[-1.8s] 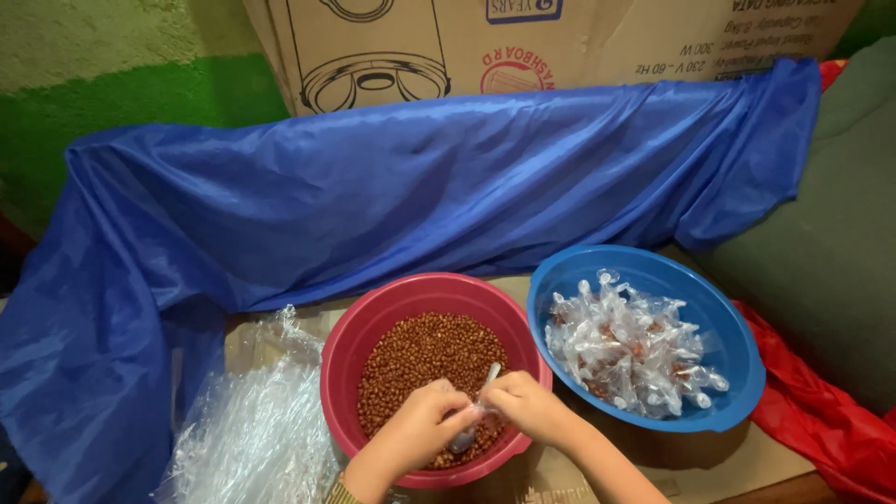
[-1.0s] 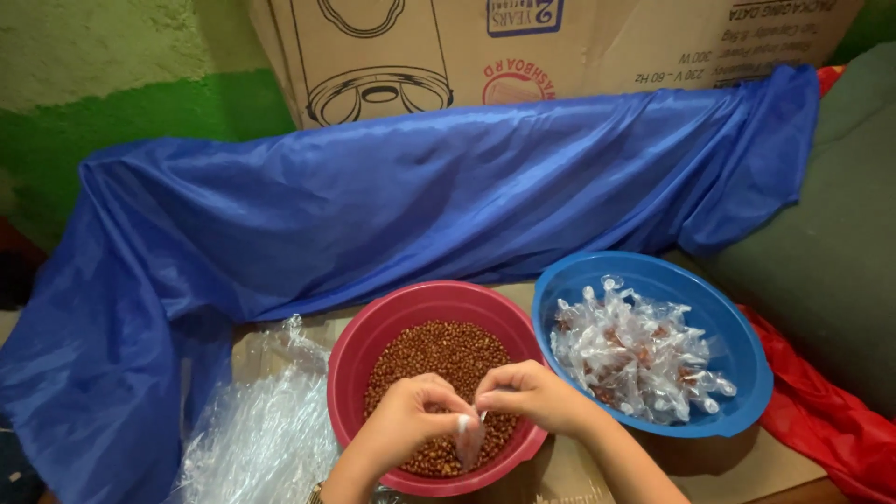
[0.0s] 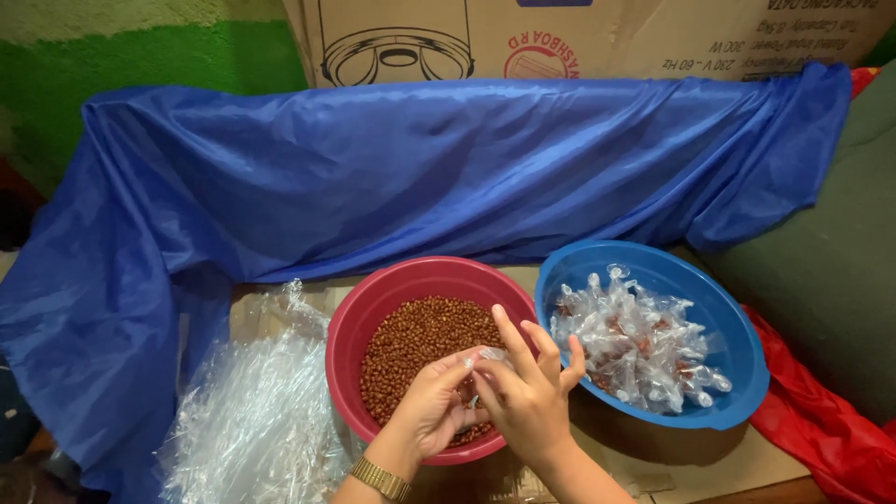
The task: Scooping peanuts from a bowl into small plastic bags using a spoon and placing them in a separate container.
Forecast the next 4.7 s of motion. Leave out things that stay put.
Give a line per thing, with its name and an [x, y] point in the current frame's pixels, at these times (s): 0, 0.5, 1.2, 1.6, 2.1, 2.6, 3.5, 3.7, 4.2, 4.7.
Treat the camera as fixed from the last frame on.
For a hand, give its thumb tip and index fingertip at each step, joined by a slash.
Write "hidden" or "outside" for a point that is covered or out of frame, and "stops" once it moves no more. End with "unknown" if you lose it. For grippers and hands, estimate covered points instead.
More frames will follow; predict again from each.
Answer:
small clear plastic bag: [473, 375] [483, 358] [476, 355] [291, 353] [435, 338] [675, 290] [665, 345] hidden hidden hidden
small clear plastic bag: hidden hidden hidden hidden hidden hidden [260, 373] [238, 286] [431, 370] [476, 396]
left hand: [480, 355]/[494, 350] [491, 364]/[493, 366] [481, 372]/[474, 367] [289, 377]/[283, 345] [442, 371]/[447, 334] [281, 358]/[283, 343] [266, 371]/[265, 373] [258, 328]/[250, 325] [430, 344]/[430, 342] [486, 398]/[485, 368]
right hand: [478, 364]/[484, 374] [490, 360]/[495, 364] [489, 362]/[496, 377] [495, 358]/[495, 333] [459, 406]/[464, 350] [659, 305]/[671, 309] [660, 356]/[650, 356] [664, 329]/[660, 309] [507, 377]/[499, 376] [503, 358]/[499, 356]

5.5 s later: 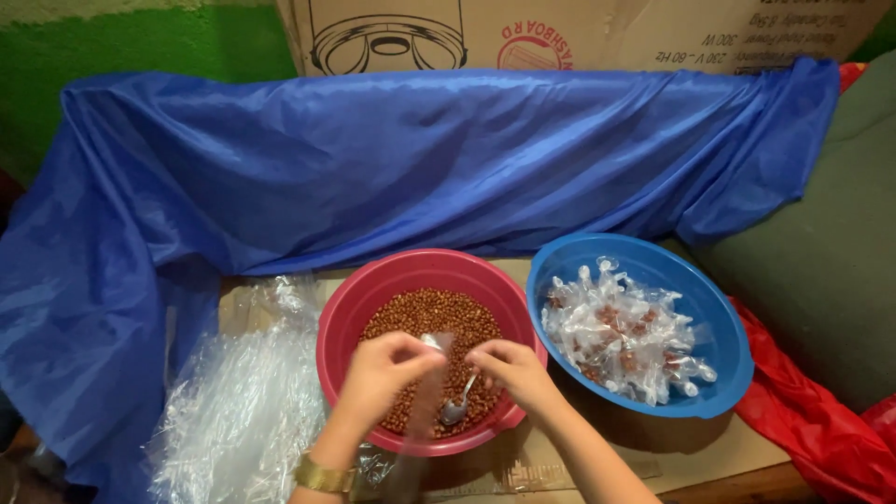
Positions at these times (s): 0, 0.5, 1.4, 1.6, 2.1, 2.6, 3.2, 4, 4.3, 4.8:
metal spoon: [465, 392] [468, 397] [461, 354] [472, 332] [450, 311] [458, 303] [486, 366] [468, 400] [469, 397] [461, 399]
small clear plastic bag: [426, 392] [352, 397] [375, 377] [375, 378] [392, 406] [421, 402] [417, 411] stops
left hand: [443, 362]/[436, 360] [363, 344]/[351, 351] [379, 352]/[381, 341] [386, 352]/[381, 344] [401, 352]/[399, 348] [424, 347]/[418, 324] stops
right hand: [470, 358]/[464, 363] [477, 373]/[475, 377] [490, 345]/[474, 344] [492, 322]/[482, 322] [480, 293]/[477, 291] [478, 286]/[480, 285] [519, 351]/[521, 360] [486, 391]/[491, 380] [497, 376]/[491, 374] [467, 333]/[462, 330]

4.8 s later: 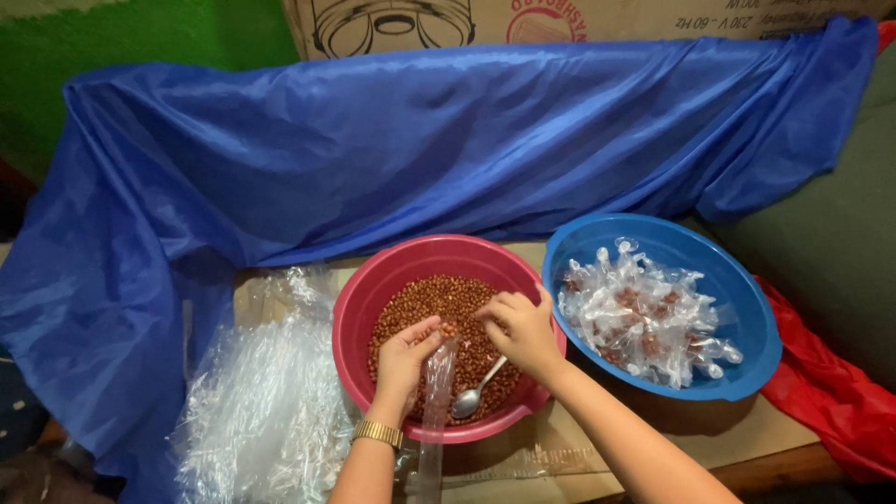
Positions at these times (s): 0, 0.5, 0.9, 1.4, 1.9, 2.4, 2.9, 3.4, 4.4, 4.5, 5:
small clear plastic bag: [437, 399] [435, 395] [440, 389] [446, 344] [452, 323] [489, 324] [483, 351] [469, 400] [467, 348] [467, 348] [479, 325]
left hand: [443, 336]/[435, 316] [445, 337]/[436, 317] [446, 355]/[430, 315] [454, 333]/[429, 302] [486, 348]/[437, 291] [482, 331]/[500, 349] [475, 356]/[474, 356] [475, 404]/[481, 412] [471, 320]/[490, 320] [471, 324]/[487, 320] [483, 332]/[488, 334]
right hand: [483, 321]/[478, 319] [449, 330]/[448, 331] [447, 324]/[448, 322] [457, 285]/[448, 283] [455, 305]/[450, 297] [535, 277]/[545, 268] [495, 353]/[500, 364] [474, 384]/[467, 389] [460, 337]/[469, 332] [464, 336]/[472, 335] [484, 332]/[490, 337]

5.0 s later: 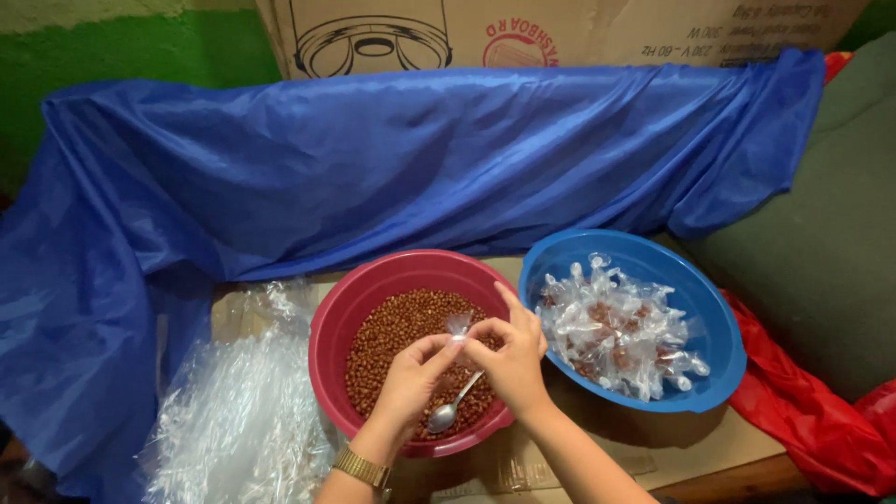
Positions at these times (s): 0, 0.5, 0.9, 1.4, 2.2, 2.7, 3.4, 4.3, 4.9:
metal spoon: [458, 399] [458, 399] [458, 399] [458, 399] [458, 399] [458, 399] [452, 401] [471, 314] [460, 332]
small clear plastic bag: [456, 337] [442, 342] [447, 350] [423, 324] [432, 334] [603, 283] hidden hidden hidden
small clear plastic bag: hidden hidden hidden hidden hidden hidden hidden [352, 298] [415, 336]
left hand: [460, 344]/[466, 346] [452, 351]/[456, 350] [443, 336]/[455, 339] [434, 352]/[442, 350] [446, 360]/[428, 350] [306, 335]/[297, 330] [259, 419]/[261, 407] [361, 310]/[355, 289] [397, 327]/[400, 319]
right hand: [462, 344]/[468, 349] [459, 345]/[458, 346] [454, 345]/[452, 343] [476, 328]/[476, 320] [442, 341]/[446, 329] [607, 276]/[608, 268] [475, 389]/[462, 379] [488, 333]/[498, 336] [449, 374]/[450, 371]

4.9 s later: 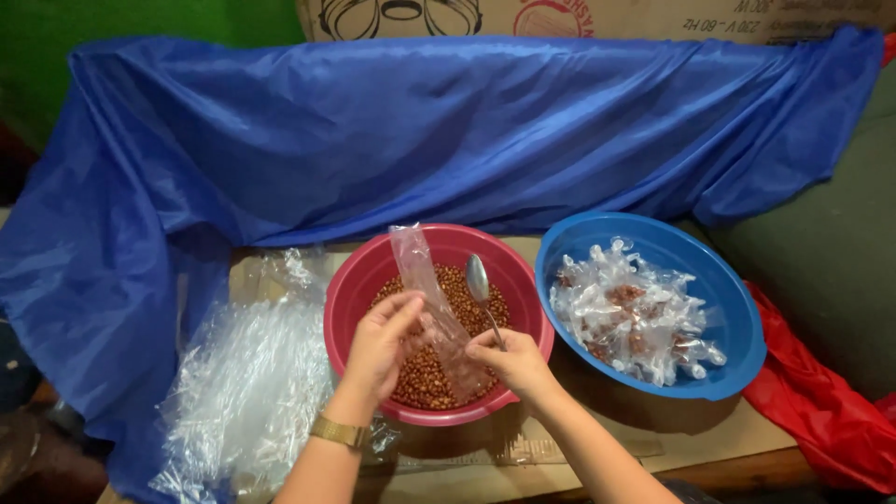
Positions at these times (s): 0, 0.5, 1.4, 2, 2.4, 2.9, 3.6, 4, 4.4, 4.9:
metal spoon: [487, 307] [470, 314] [477, 370] [501, 328] [514, 328] [504, 330] [490, 365] [495, 340] [505, 310] [506, 311]
small clear plastic bag: [434, 311] [422, 323] [384, 325] [430, 353] [451, 358] [460, 362] [408, 327] [410, 330] [460, 343] [466, 346]
left hand: [417, 301]/[420, 293] [384, 291]/[384, 281] [372, 296]/[369, 285] [435, 329]/[428, 328] [454, 341]/[446, 337] [471, 353]/[464, 331] [405, 305]/[391, 283] [408, 311]/[398, 289] [454, 334]/[452, 321] [465, 338]/[461, 324]
right hand: [466, 350]/[467, 348] [474, 354]/[472, 352] [494, 364]/[490, 369] [526, 325]/[529, 323] [542, 325]/[546, 329] [532, 324]/[535, 331] [508, 353]/[500, 358] [527, 335]/[518, 332] [534, 317]/[534, 314] [533, 313]/[538, 313]

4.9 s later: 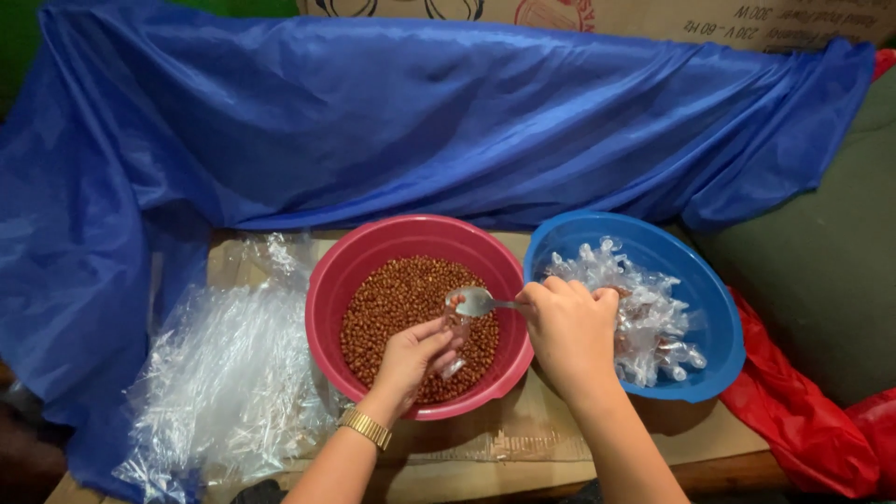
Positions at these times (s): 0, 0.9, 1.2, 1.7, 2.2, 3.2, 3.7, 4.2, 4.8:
metal spoon: [497, 304] [479, 361] [476, 375] [507, 317] [482, 302] [484, 327] stops
small clear plastic bag: [452, 340] [427, 339] [417, 334] [433, 331] [451, 348] [437, 339] [446, 341] [449, 342] [454, 332]
left hand: [452, 332]/[448, 318] [421, 319]/[418, 307] [408, 293]/[405, 290] [410, 304]/[409, 295] [446, 331]/[444, 315] [432, 324]/[442, 309] [441, 332]/[449, 313] [444, 335]/[454, 316] [461, 345]/[449, 306]
right hand: [521, 309]/[527, 309] [496, 343]/[493, 345] [499, 365]/[499, 366] [556, 314]/[561, 312] [523, 308]/[526, 304] [459, 331]/[437, 303] [479, 335]/[450, 311] [465, 320]/[465, 325] [481, 313]/[472, 311]

